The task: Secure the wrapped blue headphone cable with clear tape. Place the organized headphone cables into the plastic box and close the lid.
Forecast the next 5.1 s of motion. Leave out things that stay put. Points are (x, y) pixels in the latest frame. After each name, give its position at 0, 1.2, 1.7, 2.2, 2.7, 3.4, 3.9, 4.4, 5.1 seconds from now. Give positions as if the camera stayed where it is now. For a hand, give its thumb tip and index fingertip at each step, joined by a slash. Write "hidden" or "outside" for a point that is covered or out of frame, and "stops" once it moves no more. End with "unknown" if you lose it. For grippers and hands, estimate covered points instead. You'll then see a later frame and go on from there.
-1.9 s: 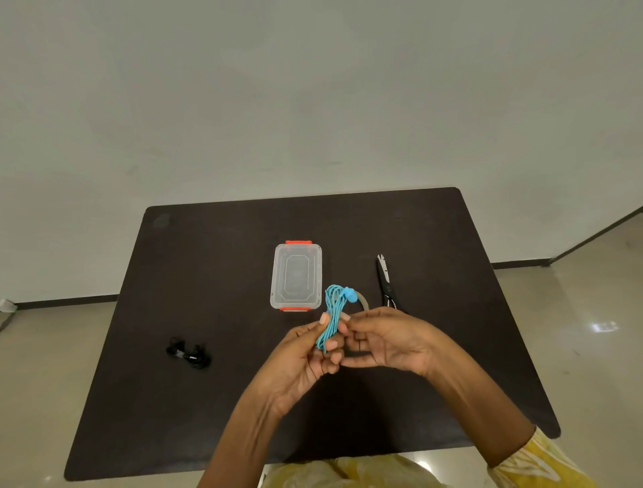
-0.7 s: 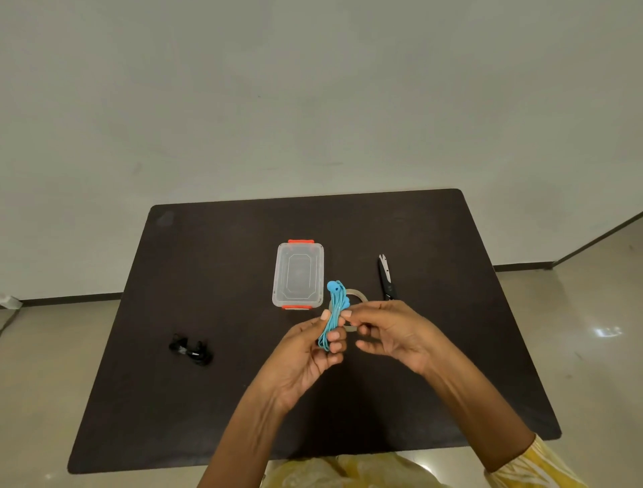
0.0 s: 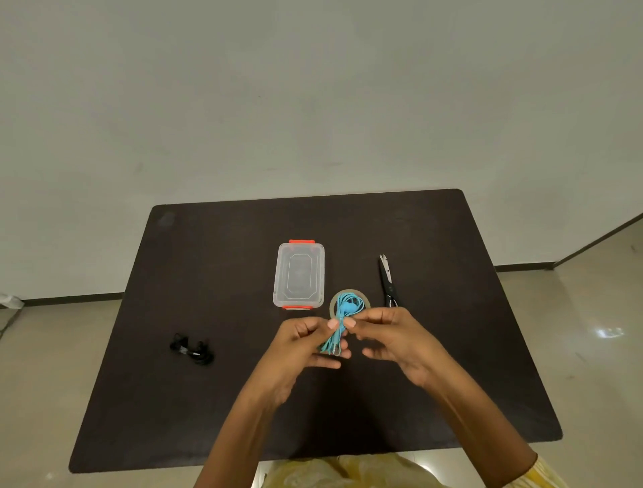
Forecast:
blue earphone cable bundle: (341, 322) (344, 307) (340, 305) (256, 311) (187, 322) stops
clear plastic box with orange latches: (299, 277) (299, 277) (299, 277) (299, 277) (299, 277) (298, 281) (270, 365) stops
clear plastic lid: (299, 275) (299, 275) (299, 275) (299, 275) (299, 275) (298, 279) (270, 363) (270, 366) (264, 358)
left hand: (336, 318)/(348, 327) (340, 312)/(352, 319) (331, 306)/(351, 317) (220, 338)/(236, 342) (129, 364)/(148, 367) (182, 348)/(197, 353) (237, 368)/(230, 355) (226, 370)/(226, 365) (219, 354)/(230, 358)
right hand: (343, 321)/(341, 319) (345, 309)/(342, 310) (339, 304)/(328, 307) (251, 309)/(263, 305) (186, 328)/(197, 318) (275, 299)/(294, 268) (289, 391)/(279, 359) (315, 366)/(316, 366) (306, 367)/(302, 354)

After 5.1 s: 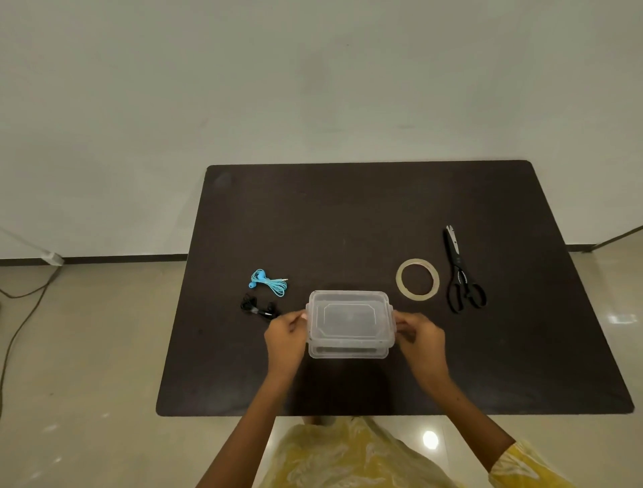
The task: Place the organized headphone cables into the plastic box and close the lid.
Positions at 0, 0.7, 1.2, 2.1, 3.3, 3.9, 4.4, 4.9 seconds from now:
blue earphone cable bundle: (267, 282) (267, 282) (267, 282) (267, 282) (279, 275) (338, 344) stops
black earphone cable bundle: (259, 310) (259, 310) (259, 306) (304, 304) (344, 331) stops
clear plastic lid: (350, 319) (340, 260) stops
left hand: (304, 313)/(317, 318) (307, 267)/(309, 263) (254, 328)/(260, 327) (256, 329)/(263, 328) (268, 317)/(277, 316) (281, 323)/(290, 323) (307, 280)/(309, 272) (294, 272)/(301, 254)
right hand: (390, 330)/(386, 317) (373, 267)/(370, 263) (263, 320)/(257, 314) (306, 317)/(302, 314) (285, 292)/(284, 279) (354, 349)/(354, 346) (376, 275)/(377, 268) (378, 274)/(381, 259)

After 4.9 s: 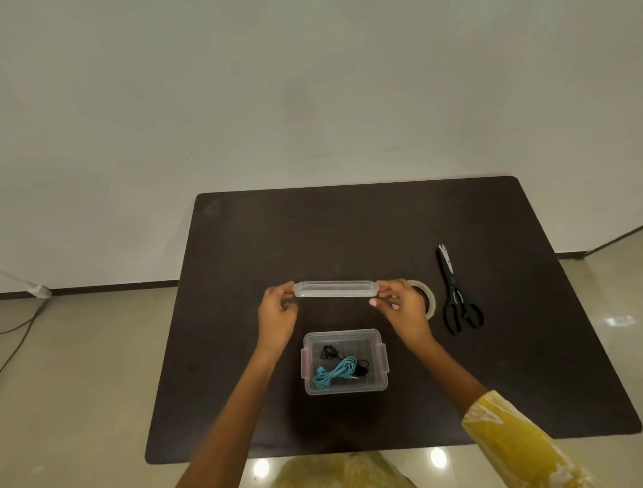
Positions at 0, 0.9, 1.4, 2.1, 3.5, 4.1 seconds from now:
blue earphone cable bundle: (336, 372) (336, 372) (336, 372) (336, 372) (334, 271) (336, 273)
clear plastic box with orange latches: (345, 361) (345, 361) (345, 361) (345, 365) (328, 271) (330, 272)
clear plastic lid: (336, 289) (345, 360) (345, 360) (345, 362) (328, 269) (330, 271)
roll of clear tape: (414, 301) (414, 301) (414, 301) (414, 301) (388, 273) (390, 272)
left hand: (287, 304)/(293, 285) (310, 362)/(303, 349) (308, 361)/(302, 360) (307, 354)/(304, 358) (337, 295)/(337, 259) (338, 294)/(340, 260)
right hand: (373, 302)/(376, 286) (376, 355)/(378, 359) (377, 353)/(381, 351) (377, 352)/(387, 358) (388, 293)/(381, 282) (438, 293)/(452, 277)

